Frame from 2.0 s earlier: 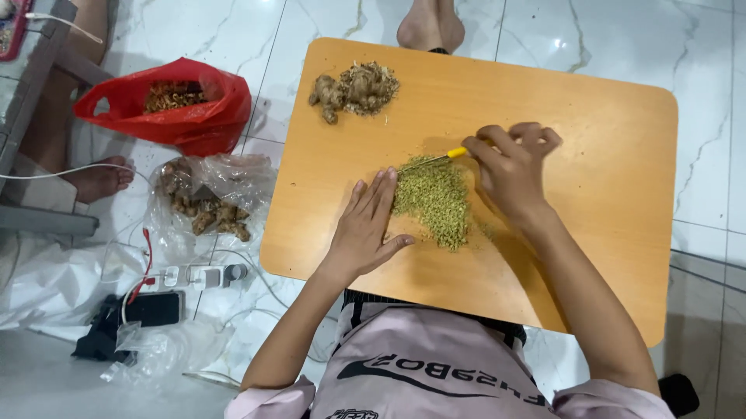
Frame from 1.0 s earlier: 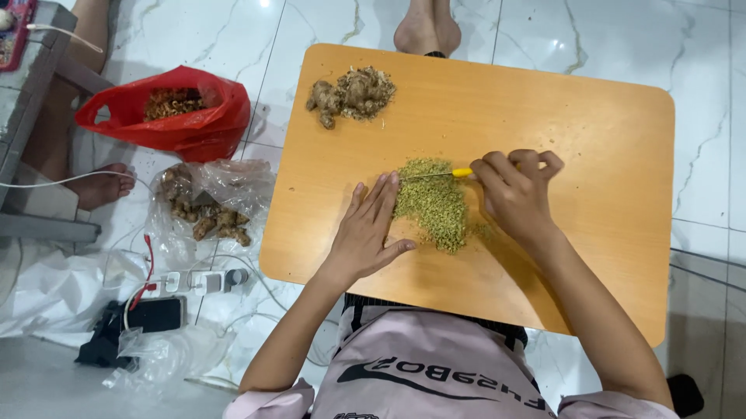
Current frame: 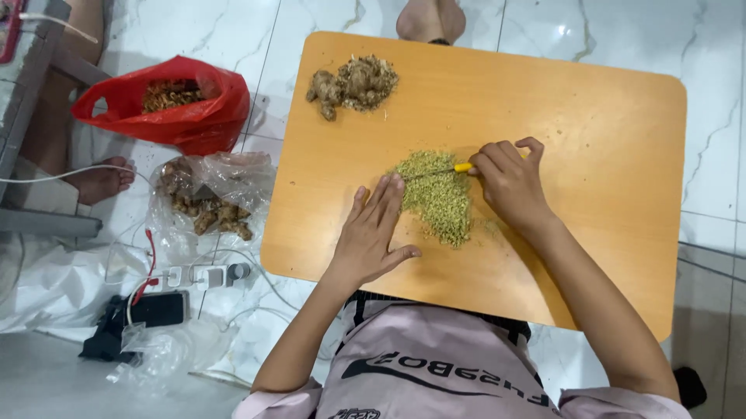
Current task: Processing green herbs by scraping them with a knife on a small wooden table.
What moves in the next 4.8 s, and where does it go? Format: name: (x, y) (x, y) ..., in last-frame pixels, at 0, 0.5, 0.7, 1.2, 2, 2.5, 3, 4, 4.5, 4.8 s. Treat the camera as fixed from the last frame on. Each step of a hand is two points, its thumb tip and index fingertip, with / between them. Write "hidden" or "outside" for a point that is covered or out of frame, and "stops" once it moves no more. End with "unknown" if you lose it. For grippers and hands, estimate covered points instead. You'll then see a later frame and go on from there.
yellow-handled knife: (459, 168) (456, 155) (455, 148) (447, 140) (455, 153) (459, 162) (451, 155) (444, 147) (448, 153) (456, 156)
right hand: (470, 162)/(475, 165) (464, 146)/(471, 149) (464, 137)/(474, 139) (456, 124)/(464, 129) (469, 141)/(473, 146) (465, 156)/(475, 157) (459, 147)/(466, 144) (448, 140)/(462, 144) (448, 150)/(459, 144) (463, 148)/(475, 153)

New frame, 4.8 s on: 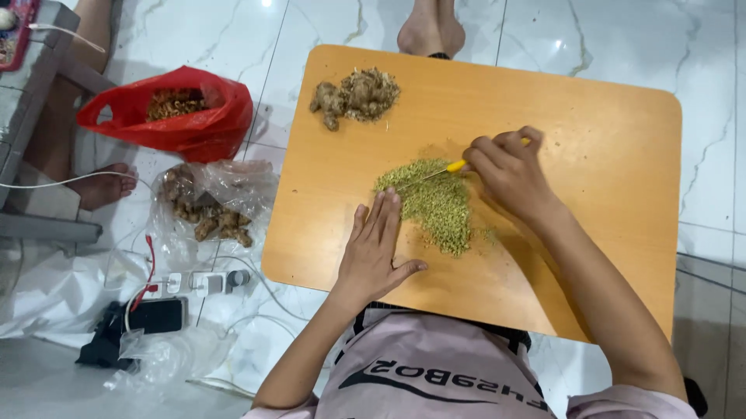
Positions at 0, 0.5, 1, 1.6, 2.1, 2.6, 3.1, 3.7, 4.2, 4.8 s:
left hand: (431, 268)/(396, 196) (430, 270)/(395, 197) (426, 277)/(400, 210) (431, 281)/(403, 210) (433, 282)/(398, 207) (433, 280)/(399, 205) (432, 281)/(404, 208) (433, 295)/(407, 215) stops
right hand: (460, 158)/(472, 163) (466, 171)/(470, 172) (459, 169)/(472, 168) (458, 158)/(461, 157) (449, 147)/(450, 149) (449, 156)/(461, 159) (469, 164)/(474, 172) (467, 167)/(469, 175) (461, 153)/(465, 162) (446, 160)/(458, 164)

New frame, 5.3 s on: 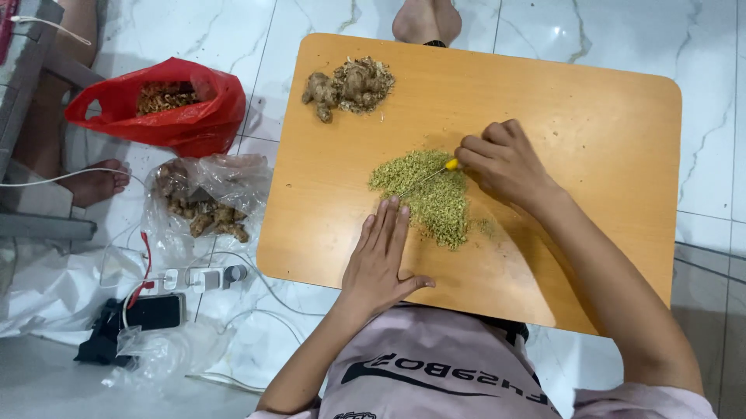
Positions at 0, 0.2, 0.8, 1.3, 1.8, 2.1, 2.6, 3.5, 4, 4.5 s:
yellow-handled knife: (451, 164) (456, 170) (499, 224) (488, 213) (499, 238) (495, 226) (488, 213) (486, 213) (481, 207) (480, 204)
left hand: (438, 287)/(406, 208) (438, 287)/(408, 206) (450, 323)/(443, 251) (453, 320)/(434, 253) (447, 326)/(439, 262) (451, 321)/(441, 263) (455, 316)/(444, 258) (456, 308)/(441, 252) stops
right hand: (455, 155)/(467, 160) (458, 164)/(468, 167) (517, 220)/(513, 217) (496, 211)/(499, 199) (520, 237)/(513, 232) (498, 221)/(505, 218) (499, 198)/(502, 206) (490, 201)/(498, 206) (483, 193)/(491, 198) (485, 194)/(486, 198)

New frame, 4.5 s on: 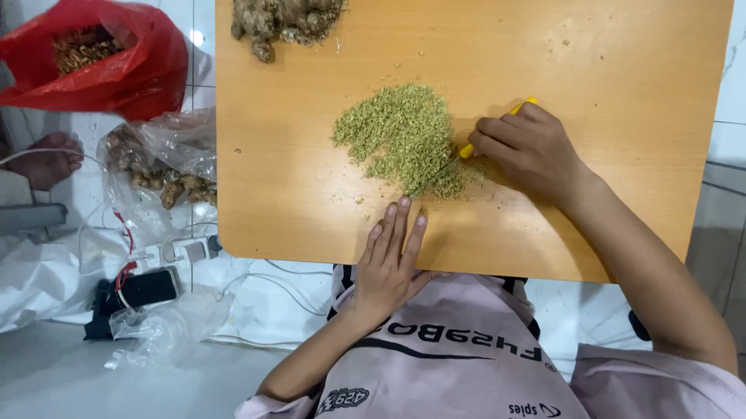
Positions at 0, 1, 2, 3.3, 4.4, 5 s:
yellow-handled knife: (466, 151) (489, 182) (486, 180) (477, 169) (476, 162) (469, 161)
left hand: (450, 269)/(422, 214) (441, 265)/(426, 221) (439, 268)/(426, 224) (442, 264)/(428, 224) (438, 272)/(426, 229) (438, 267)/(417, 225)
right hand: (472, 138)/(473, 143) (516, 163)/(508, 165) (499, 163)/(503, 162) (494, 153)/(494, 161) (507, 156)/(493, 136) (489, 150)/(484, 139)

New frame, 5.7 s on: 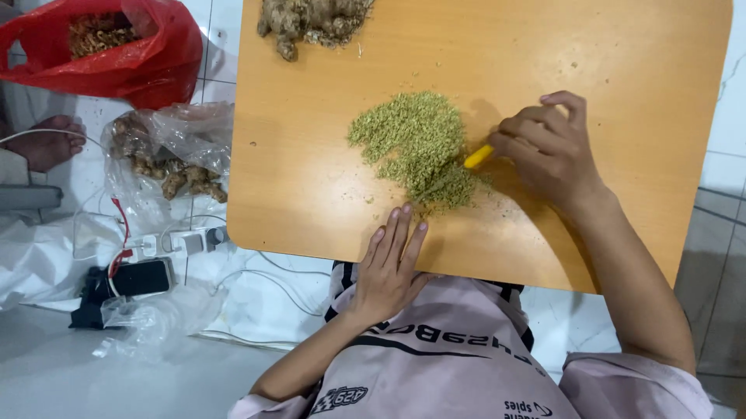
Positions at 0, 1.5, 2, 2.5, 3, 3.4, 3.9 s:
yellow-handled knife: (476, 158) (480, 164) (490, 176) (490, 174) (494, 175) (503, 190) (495, 182)
left hand: (441, 266)/(424, 219) (437, 277)/(424, 224) (419, 267)/(431, 234) (418, 263)/(429, 229) stops
right hand: (497, 130)/(492, 145) (490, 153)/(495, 145) (515, 162)/(508, 159) (503, 162)/(507, 155) (511, 158)/(511, 156) (522, 173)/(526, 177) (503, 179)/(513, 167)

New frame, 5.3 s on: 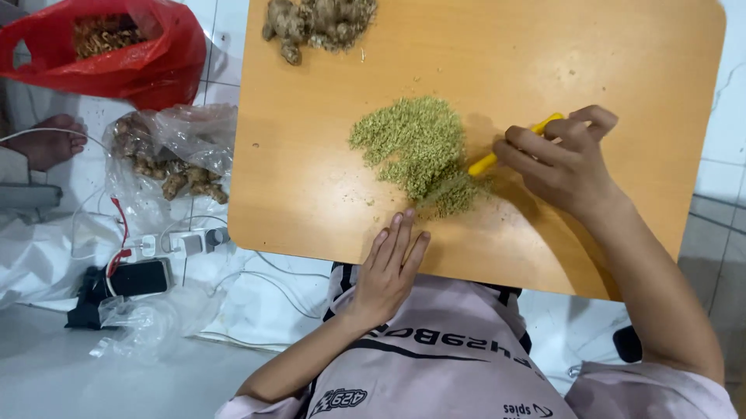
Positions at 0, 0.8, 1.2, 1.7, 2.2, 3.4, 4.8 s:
yellow-handled knife: (480, 166) (483, 174) (488, 180) (483, 159) (483, 156) (479, 150) (474, 149)
right hand: (525, 137)/(506, 154) (516, 156)/(505, 164) (521, 168)/(509, 171) (504, 141)/(499, 139) (521, 135)/(506, 141) (474, 149)/(494, 128) (482, 131)/(492, 134)

